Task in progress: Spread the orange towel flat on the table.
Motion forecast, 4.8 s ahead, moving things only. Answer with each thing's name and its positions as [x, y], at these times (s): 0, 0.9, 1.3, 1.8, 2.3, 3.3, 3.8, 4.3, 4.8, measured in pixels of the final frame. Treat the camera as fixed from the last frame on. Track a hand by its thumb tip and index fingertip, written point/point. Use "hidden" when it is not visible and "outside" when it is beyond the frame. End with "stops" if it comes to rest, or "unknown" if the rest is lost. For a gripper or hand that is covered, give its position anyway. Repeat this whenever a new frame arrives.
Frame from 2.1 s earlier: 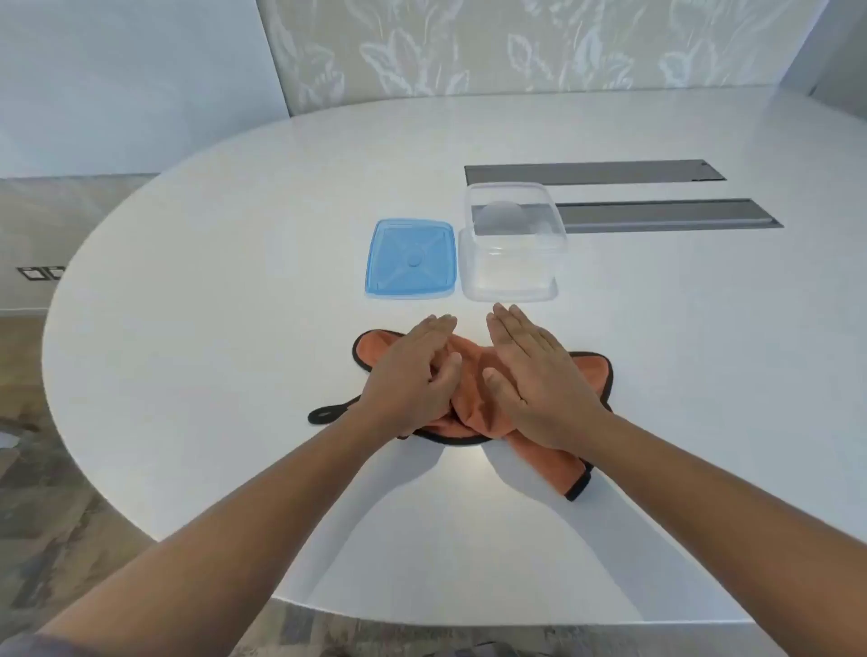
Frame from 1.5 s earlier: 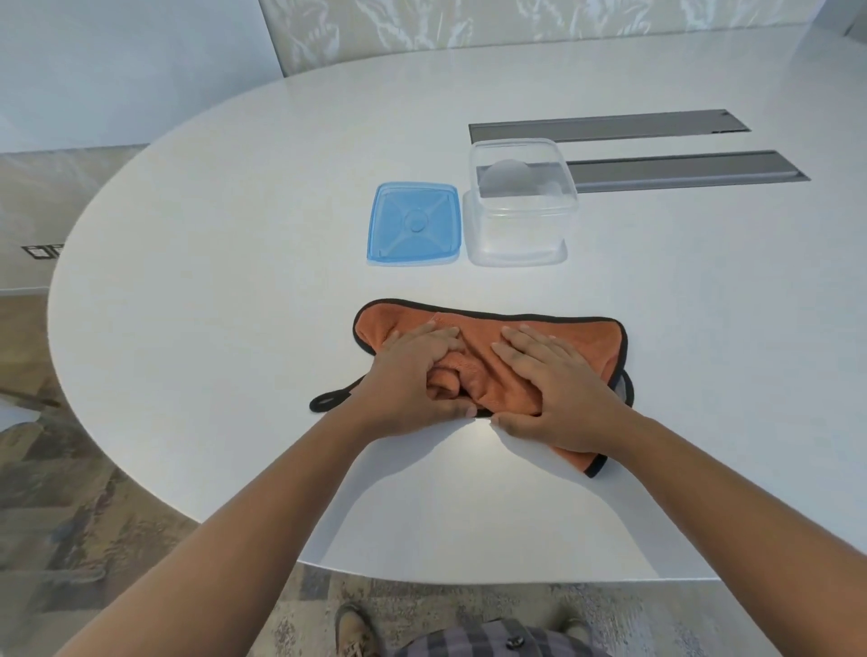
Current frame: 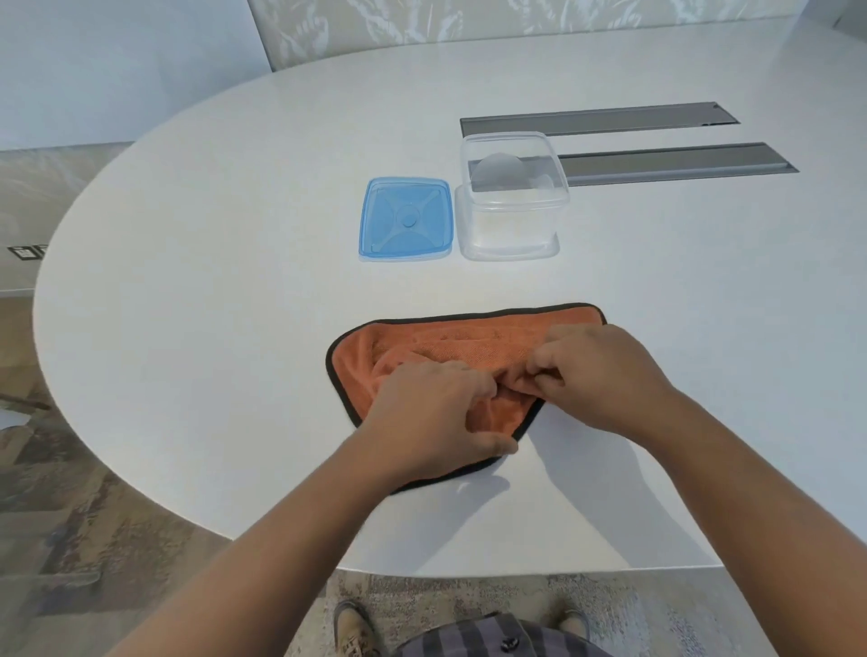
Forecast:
orange and gray towel with black trim: [461, 379] [460, 404] [465, 397] [463, 377] [458, 369] [459, 364] [470, 374] [481, 386] [489, 406]
left hand: [515, 440]/[488, 408] [494, 395]/[497, 389] [452, 373]/[416, 350] [448, 361]/[409, 306] [445, 351]/[406, 297] [542, 411]/[548, 415] [560, 443]/[560, 441] [518, 400]/[488, 336] [521, 457]/[488, 345]
right hand: [517, 376]/[531, 384] [578, 325]/[554, 315] [567, 367]/[561, 361] [556, 366]/[543, 307] [552, 349]/[540, 306] [603, 362]/[612, 304] [633, 357]/[633, 294] [576, 379]/[587, 360] [554, 340]/[583, 363]

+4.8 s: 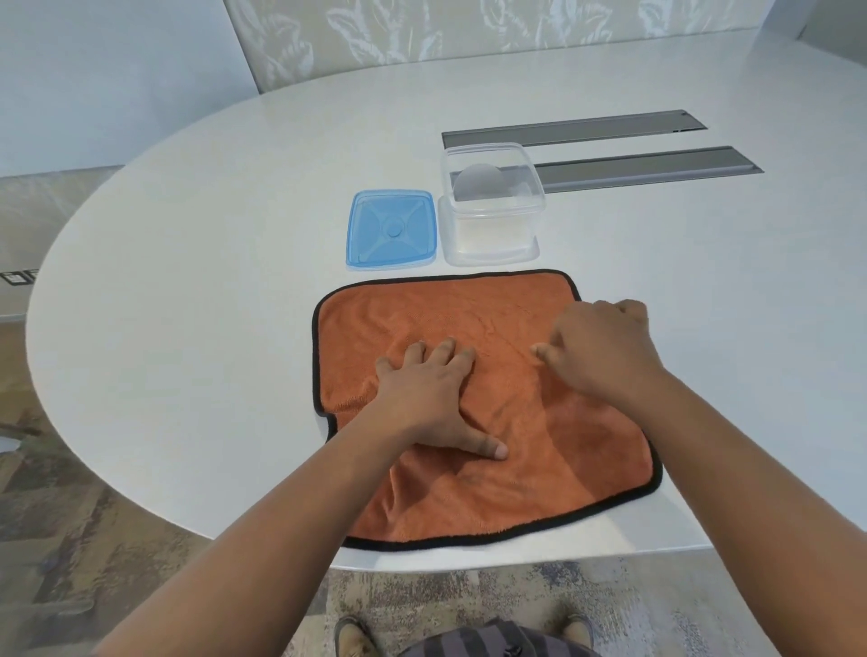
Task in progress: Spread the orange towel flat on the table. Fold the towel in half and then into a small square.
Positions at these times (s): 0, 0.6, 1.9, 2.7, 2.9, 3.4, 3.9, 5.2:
orange and gray towel with black trim: [474, 404] [465, 411] [464, 400] [468, 399] [468, 402] [468, 402] [467, 393] [464, 356]
left hand: [505, 451]/[472, 346] [407, 340]/[382, 322] [460, 331]/[449, 295] [385, 297]/[361, 277] [360, 283]/[356, 283] [334, 295]/[345, 283] [341, 305]/[352, 301] [330, 296]/[342, 295]
right hand: [534, 337]/[563, 359] [495, 366]/[523, 316] [465, 329]/[466, 296] [521, 295]/[540, 269] [547, 274]/[558, 277] [567, 285]/[562, 281] [578, 302]/[551, 280] [588, 273]/[571, 264]

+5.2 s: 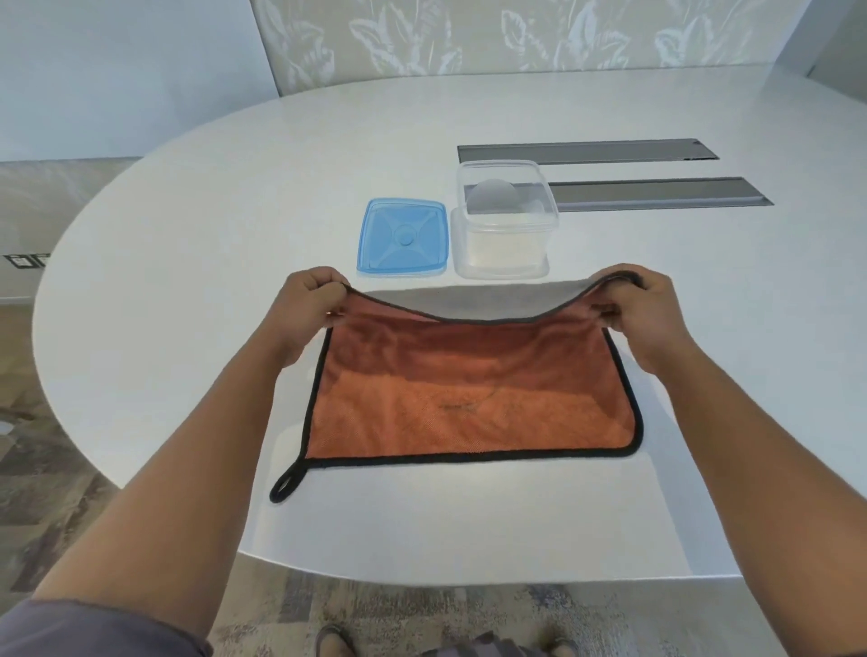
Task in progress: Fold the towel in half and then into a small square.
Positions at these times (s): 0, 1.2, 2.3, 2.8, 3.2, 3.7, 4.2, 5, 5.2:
left hand: [342, 300]/[353, 300] [354, 307]/[352, 309] [346, 350]/[338, 341] [345, 353]/[334, 339] [354, 337]/[306, 304] [441, 363]/[410, 318] [413, 342]/[377, 306] [465, 337]/[465, 304] [446, 333]/[429, 296]
right hand: [599, 294]/[584, 284] [571, 311]/[568, 312] [592, 339]/[594, 335] [593, 347]/[590, 339] [580, 333]/[614, 316] [528, 350]/[545, 317] [523, 335]/[550, 306] [479, 335]/[489, 302] [506, 327]/[535, 296]

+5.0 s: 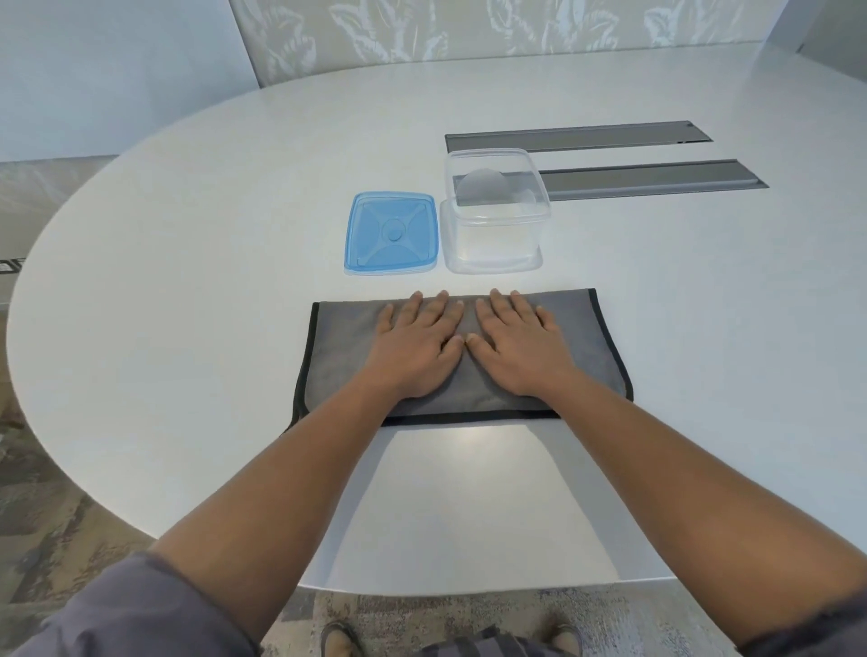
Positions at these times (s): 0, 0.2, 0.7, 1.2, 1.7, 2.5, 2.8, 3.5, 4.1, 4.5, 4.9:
orange and gray towel with black trim: [463, 356] [463, 356] [463, 356] [462, 358] [465, 358] [537, 327] [541, 347] [500, 343] [449, 342] stops
left hand: [458, 335]/[457, 300] [438, 331]/[420, 293] [369, 315]/[356, 294] [338, 335]/[304, 331] [356, 325]/[361, 327] [460, 289]/[445, 262] [528, 357]/[507, 304] [492, 383]/[472, 303] [431, 384]/[418, 305] [437, 368]/[419, 310] [467, 286]/[456, 274]
right hand: [472, 333]/[482, 297] [500, 324]/[528, 289] [536, 312]/[562, 297] [439, 296]/[439, 276] [449, 307]/[443, 294] [565, 290]/[553, 280] [582, 323]/[568, 312] [544, 324]/[552, 319] [484, 325]/[508, 304] [481, 338]/[510, 327] [480, 336]/[509, 322]

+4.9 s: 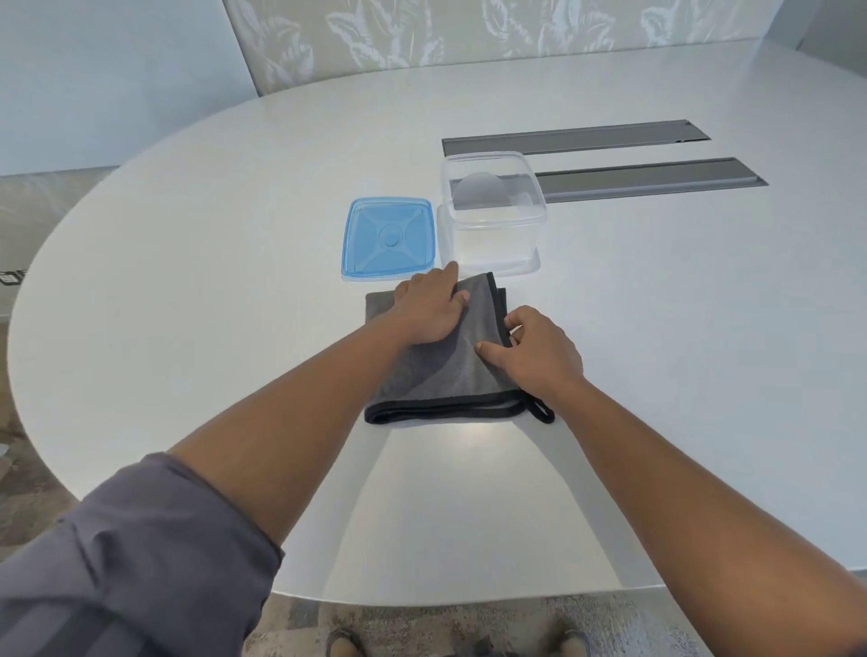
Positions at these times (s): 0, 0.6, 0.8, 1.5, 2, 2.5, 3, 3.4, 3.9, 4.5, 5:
left hand: [463, 290]/[452, 278] [464, 266]/[467, 272] [481, 273]/[481, 277] [486, 291]/[479, 295] [488, 289]/[469, 294] [480, 304]/[468, 301] [419, 283]/[381, 309] [434, 306]/[429, 303] [441, 383]/[420, 310] [440, 400]/[419, 311] [443, 396]/[420, 311]
right hand: [477, 341]/[506, 326] [472, 337]/[477, 339] [483, 331]/[479, 337] [496, 336]/[504, 352] [511, 354]/[525, 327] [468, 321]/[483, 287] [448, 325]/[474, 291] [452, 327]/[479, 292] [459, 327]/[480, 294] [444, 342]/[478, 303] [448, 345]/[477, 305]

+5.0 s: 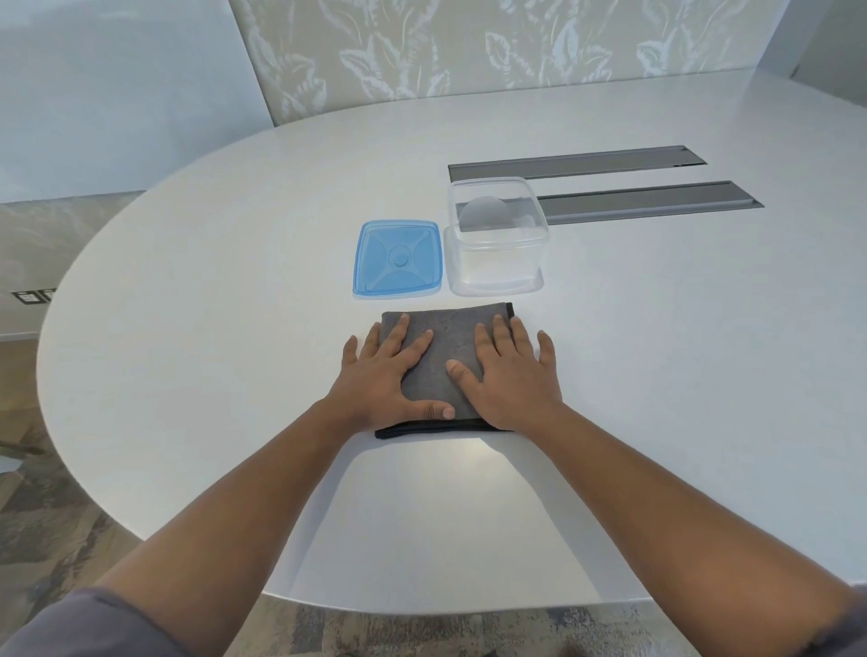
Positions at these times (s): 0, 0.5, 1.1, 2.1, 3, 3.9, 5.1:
orange and gray towel with black trim: [450, 370] [450, 370] [456, 366] [476, 359] [484, 359] [491, 361] [491, 364]
left hand: [451, 409]/[429, 327] [394, 337]/[381, 323] [420, 350]/[400, 334] [487, 336]/[470, 302] [504, 342]/[495, 310] [523, 358]/[501, 310] [514, 369]/[511, 312]
right hand: [456, 360]/[483, 323] [442, 324]/[461, 294] [438, 321]/[425, 327] [498, 302]/[465, 323] [515, 328]/[476, 324] [518, 351]/[514, 322] [504, 334]/[503, 320]

